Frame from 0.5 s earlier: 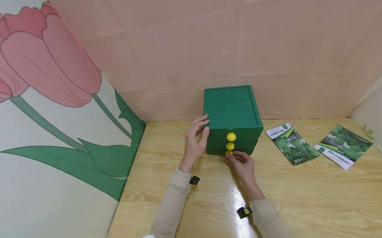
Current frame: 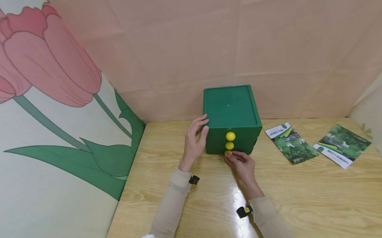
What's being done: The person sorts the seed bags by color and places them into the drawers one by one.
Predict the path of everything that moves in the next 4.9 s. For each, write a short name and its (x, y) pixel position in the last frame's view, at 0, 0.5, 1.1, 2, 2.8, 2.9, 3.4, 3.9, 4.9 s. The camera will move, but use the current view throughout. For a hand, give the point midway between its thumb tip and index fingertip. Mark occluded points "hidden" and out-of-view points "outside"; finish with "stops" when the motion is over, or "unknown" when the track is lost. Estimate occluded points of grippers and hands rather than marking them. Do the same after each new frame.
green drawer with yellow knob: (229, 151) (229, 152) (230, 153) (229, 156) (230, 157) (230, 158) (230, 160) (230, 160) (230, 164)
right hand: (236, 154) (236, 156) (236, 158) (236, 162) (238, 167) (238, 167) (238, 170) (239, 173) (239, 181)

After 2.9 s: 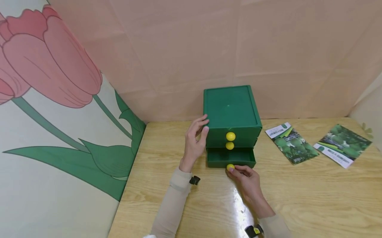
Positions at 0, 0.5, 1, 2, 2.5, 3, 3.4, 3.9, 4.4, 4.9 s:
green drawer with yellow knob: (230, 158) (231, 159) (231, 160) (231, 164) (231, 166) (232, 167) (232, 167) (237, 171) stops
left hand: (216, 125) (215, 125) (216, 125) (215, 125) (215, 125) (215, 125) (215, 125) (218, 124) (236, 127) (265, 134)
right hand: (238, 167) (239, 170) (239, 173) (239, 181) (240, 186) (241, 189) (241, 190) (251, 196) (276, 186) (298, 172)

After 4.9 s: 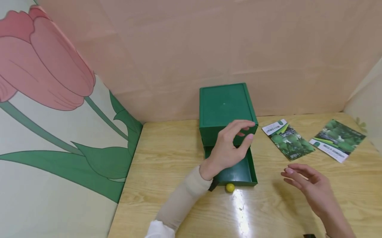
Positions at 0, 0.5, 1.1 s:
left hand: (261, 131) (293, 139) (304, 133)
right hand: (295, 168) (320, 153) (328, 142)

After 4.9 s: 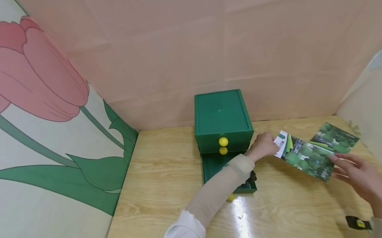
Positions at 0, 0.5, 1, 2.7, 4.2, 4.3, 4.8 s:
green and white seed bag: (306, 156) (307, 160) (301, 165) (278, 168) (246, 168) (245, 169) (236, 169)
right hand: (337, 155) (342, 164) (337, 169) (313, 165) (279, 168) (277, 169) (269, 169)

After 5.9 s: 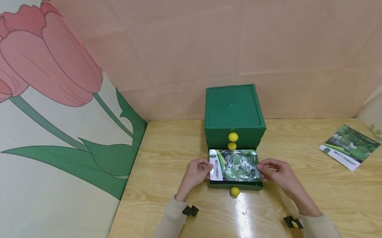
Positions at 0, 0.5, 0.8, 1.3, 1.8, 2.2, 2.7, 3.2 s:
left hand: (220, 167) (220, 166) (220, 164) (219, 164) (219, 162) (219, 160) (218, 158) (220, 157)
right hand: (266, 166) (264, 165) (264, 164) (264, 164) (264, 162) (263, 161) (264, 159) (269, 159)

